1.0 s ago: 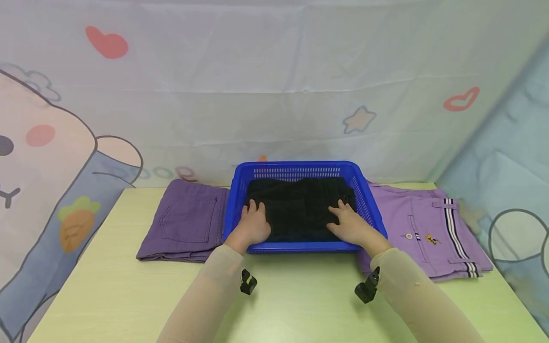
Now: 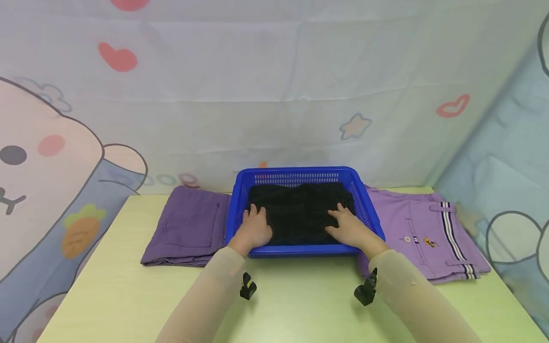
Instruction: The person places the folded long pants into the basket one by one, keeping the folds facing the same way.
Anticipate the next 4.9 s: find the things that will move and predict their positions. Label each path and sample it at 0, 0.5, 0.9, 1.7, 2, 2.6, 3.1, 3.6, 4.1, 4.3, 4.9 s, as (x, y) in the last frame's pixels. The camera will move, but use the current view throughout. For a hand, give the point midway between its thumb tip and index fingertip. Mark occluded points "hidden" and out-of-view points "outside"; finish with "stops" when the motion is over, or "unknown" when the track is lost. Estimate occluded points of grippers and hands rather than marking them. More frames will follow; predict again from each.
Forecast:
left hand: (265, 213) (268, 208) (272, 208) (281, 212) (283, 214) (289, 216) (294, 217) (300, 219) (308, 222) (311, 223) (317, 226)
right hand: (323, 215) (325, 207) (326, 205) (330, 209) (332, 210) (336, 211) (342, 211) (351, 211) (362, 212) (367, 213) (377, 215)

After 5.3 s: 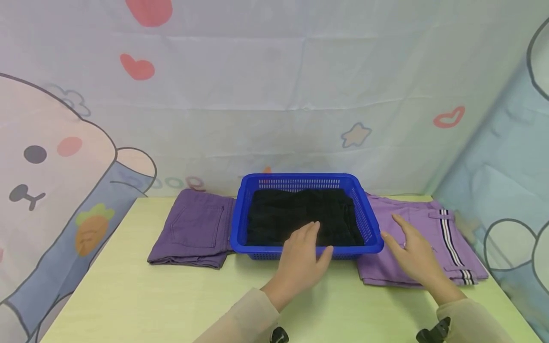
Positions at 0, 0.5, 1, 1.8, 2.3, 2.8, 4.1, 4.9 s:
right hand: (380, 218) (385, 219) (390, 219) (396, 220) (396, 222) (398, 225) (405, 234) (419, 236)

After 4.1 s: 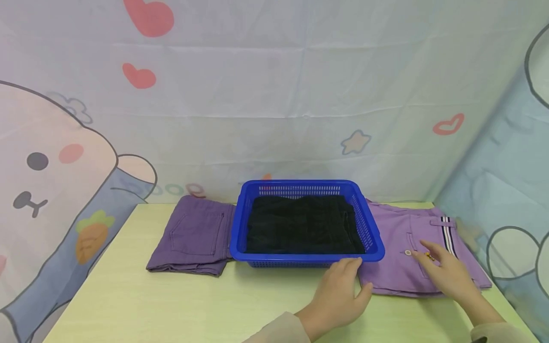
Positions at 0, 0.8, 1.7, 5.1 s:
left hand: (358, 264) (358, 270) (357, 269) (366, 272)
right hand: (406, 241) (420, 243) (435, 248) (438, 255)

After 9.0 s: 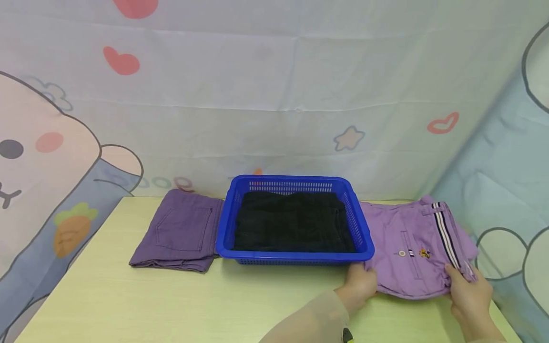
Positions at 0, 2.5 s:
light purple folded pants with striped waistband: (411, 247) (422, 246)
right hand: (435, 256) (447, 259)

